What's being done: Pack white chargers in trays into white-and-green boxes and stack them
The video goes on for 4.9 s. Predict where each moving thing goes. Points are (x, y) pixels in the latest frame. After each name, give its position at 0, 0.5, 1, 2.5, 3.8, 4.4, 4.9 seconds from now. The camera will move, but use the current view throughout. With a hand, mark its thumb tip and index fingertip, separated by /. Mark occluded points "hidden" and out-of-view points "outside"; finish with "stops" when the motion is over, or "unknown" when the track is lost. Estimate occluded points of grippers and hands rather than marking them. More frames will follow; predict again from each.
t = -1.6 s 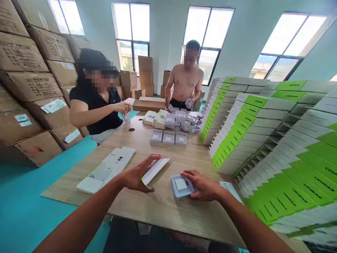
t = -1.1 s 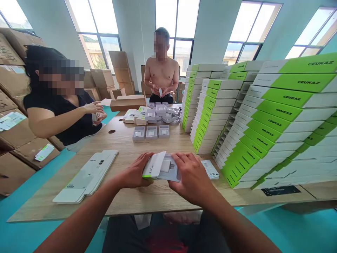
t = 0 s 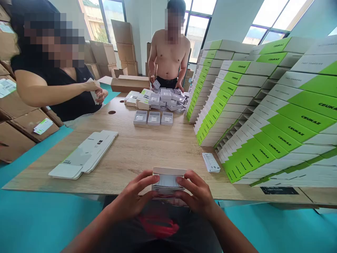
white-and-green charger box: (168, 183) (168, 185) (169, 182) (180, 156) (256, 57) stops
plastic tray with white charger: (167, 119) (167, 119) (167, 119) (167, 119) (167, 119) (170, 134) (202, 129)
white-and-green charger box: (84, 153) (84, 153) (84, 153) (84, 153) (84, 153) (88, 146) (146, 159)
left hand: (152, 190)/(158, 179) (151, 194)/(158, 190) (160, 182)/(163, 173) (160, 175)/(145, 154) unknown
right hand: (179, 192)/(177, 181) (179, 193)/(177, 193) (175, 181)/(174, 179) (187, 185)/(204, 161) (162, 134)/(162, 129) (158, 146)/(157, 141) (155, 151)/(147, 157)

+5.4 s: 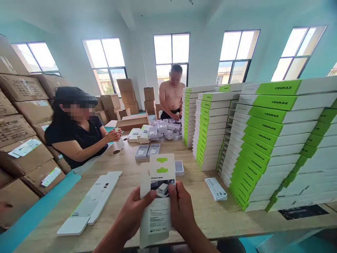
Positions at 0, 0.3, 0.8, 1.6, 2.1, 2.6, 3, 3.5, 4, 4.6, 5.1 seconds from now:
white-and-green charger box: (158, 199) (165, 186) (157, 187) (161, 180) (169, 183) (160, 197) (159, 193) (152, 195) (147, 200) (136, 201) (140, 184)
left hand: (156, 189)/(159, 186) (155, 177)/(161, 185) (150, 169)/(157, 172) (159, 199)/(157, 163) (160, 197)/(168, 179) (154, 201)/(158, 204) (154, 198)/(169, 192) (156, 197)/(167, 191) (156, 202)/(161, 198) (152, 203)/(156, 197) (145, 189)/(147, 181)
right hand: (171, 182)/(169, 190) (173, 175)/(169, 185) (172, 178)/(167, 187) (176, 165)/(161, 174) (165, 176)/(162, 183) (162, 189)/(173, 202) (169, 187)/(171, 194) (167, 197)/(166, 197) (167, 189)/(168, 185) (162, 190)/(162, 194) (165, 184)/(160, 177)

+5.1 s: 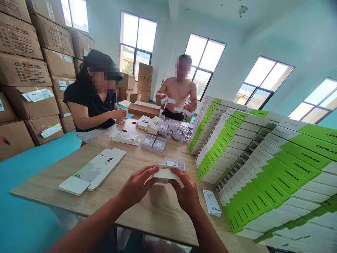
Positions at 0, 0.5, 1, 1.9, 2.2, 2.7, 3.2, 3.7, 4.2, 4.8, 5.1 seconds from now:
plastic tray with white charger: (175, 165) (175, 165) (175, 165) (175, 165) (175, 165) (175, 165) (175, 166) (174, 208) (176, 190) (169, 174) (181, 201)
white-and-green charger box: (166, 174) (165, 171) (162, 181) (157, 174) (159, 175) (157, 172) (156, 167) (156, 173) (163, 177) (171, 185) (178, 214)
small white instruction leaflet: hidden hidden (213, 198) (209, 196) (209, 196) (170, 179) hidden hidden hidden hidden hidden
left hand: (156, 178)/(160, 171) (156, 172)/(155, 164) (155, 183)/(163, 176) (156, 180)/(158, 170) (156, 181)/(159, 171) (154, 176)/(157, 168) (153, 173)/(155, 164) (153, 177)/(157, 167) (152, 178)/(162, 170) (167, 196)/(171, 182) (168, 225)/(163, 200)
right hand: (172, 180)/(170, 172) (172, 178)/(177, 162) (188, 185)/(186, 185) (209, 206)/(204, 205) (211, 198)/(209, 201) (172, 174)/(174, 182) (178, 175)/(177, 172) (190, 225)/(186, 216) (185, 205)/(186, 197) (175, 208)/(197, 175) (183, 223)/(196, 200)

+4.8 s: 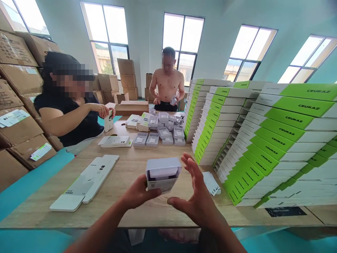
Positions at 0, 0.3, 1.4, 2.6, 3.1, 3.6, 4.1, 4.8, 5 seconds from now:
plastic tray with white charger: (164, 167) (178, 190) (167, 206) hidden hidden hidden hidden hidden hidden
white-and-green charger box: (162, 179) (172, 207) (168, 213) (167, 210) (167, 207) (198, 106) (234, 82) stops
white-and-green charger box: (87, 181) (87, 181) (87, 181) (87, 181) (87, 181) (87, 181) (87, 181) (140, 185) (152, 186)
left hand: (162, 190)/(164, 175) (165, 217)/(158, 194) (149, 213)/(154, 215) (156, 209)/(162, 207) (160, 218)/(158, 198) unknown
right hand: (168, 201)/(185, 164) (178, 212)/(186, 188) (182, 214)/(182, 205) (175, 210)/(173, 209) (183, 213)/(180, 204) (200, 121)/(205, 105) (187, 135)/(188, 125) (161, 175)/(157, 175) (165, 174)/(158, 179)

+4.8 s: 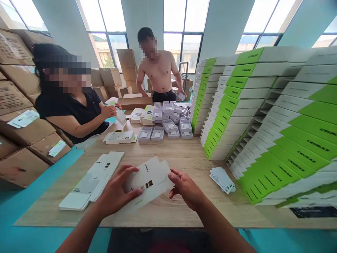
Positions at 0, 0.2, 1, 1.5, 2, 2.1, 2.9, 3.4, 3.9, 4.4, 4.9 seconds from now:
white-and-green charger box: (147, 184) (162, 188) (173, 200) (175, 195) (188, 197) (187, 197) (189, 177) (204, 188) (199, 192) (202, 199) (185, 204)
left hand: (139, 188)/(137, 170) (150, 207)/(153, 170) (156, 205)/(172, 179) (163, 197)/(170, 181) (171, 169)/(179, 178) (171, 168)/(179, 177) (180, 186)/(174, 145) (171, 189)/(188, 168) (179, 183)/(188, 170) (176, 189)/(183, 193) (174, 191)/(189, 183)
right hand: (168, 176)/(164, 175) (174, 177)/(166, 180) (183, 202)/(174, 192) (199, 193)/(184, 176) (189, 173)/(182, 183) (190, 170)/(182, 179) (191, 171)/(180, 173) (206, 169)/(183, 171) (187, 172)/(193, 189) (193, 180)/(195, 190) (191, 195)/(187, 191)

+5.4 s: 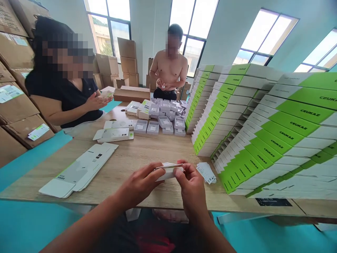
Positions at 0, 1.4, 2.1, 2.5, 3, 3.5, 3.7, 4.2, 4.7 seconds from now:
plastic tray with white charger: (153, 128) (153, 128) (153, 128) (153, 128) (153, 128) (151, 127) (153, 144) (161, 178) (161, 146)
white-and-green charger box: (168, 171) (165, 165) (171, 186) (150, 147) (155, 148) (131, 135) (132, 136) (150, 145) (158, 147)
small white instruction leaflet: hidden (207, 170) (207, 170) (204, 166) (154, 149) hidden hidden hidden hidden
left hand: (159, 179)/(166, 174) (158, 169)/(158, 156) (158, 170)/(171, 168) (153, 150)/(153, 141) (151, 151)/(152, 143) (134, 137)/(131, 133) (134, 138)/(130, 130) (148, 149)/(149, 140) (156, 156)/(159, 147)
right hand: (175, 170)/(178, 174) (176, 169)/(175, 158) (186, 169)/(185, 165) (206, 169)/(204, 171) (162, 143)/(159, 151) (152, 138)/(150, 131) (151, 155)/(149, 146) (167, 193)/(160, 171) (168, 161)/(181, 141)

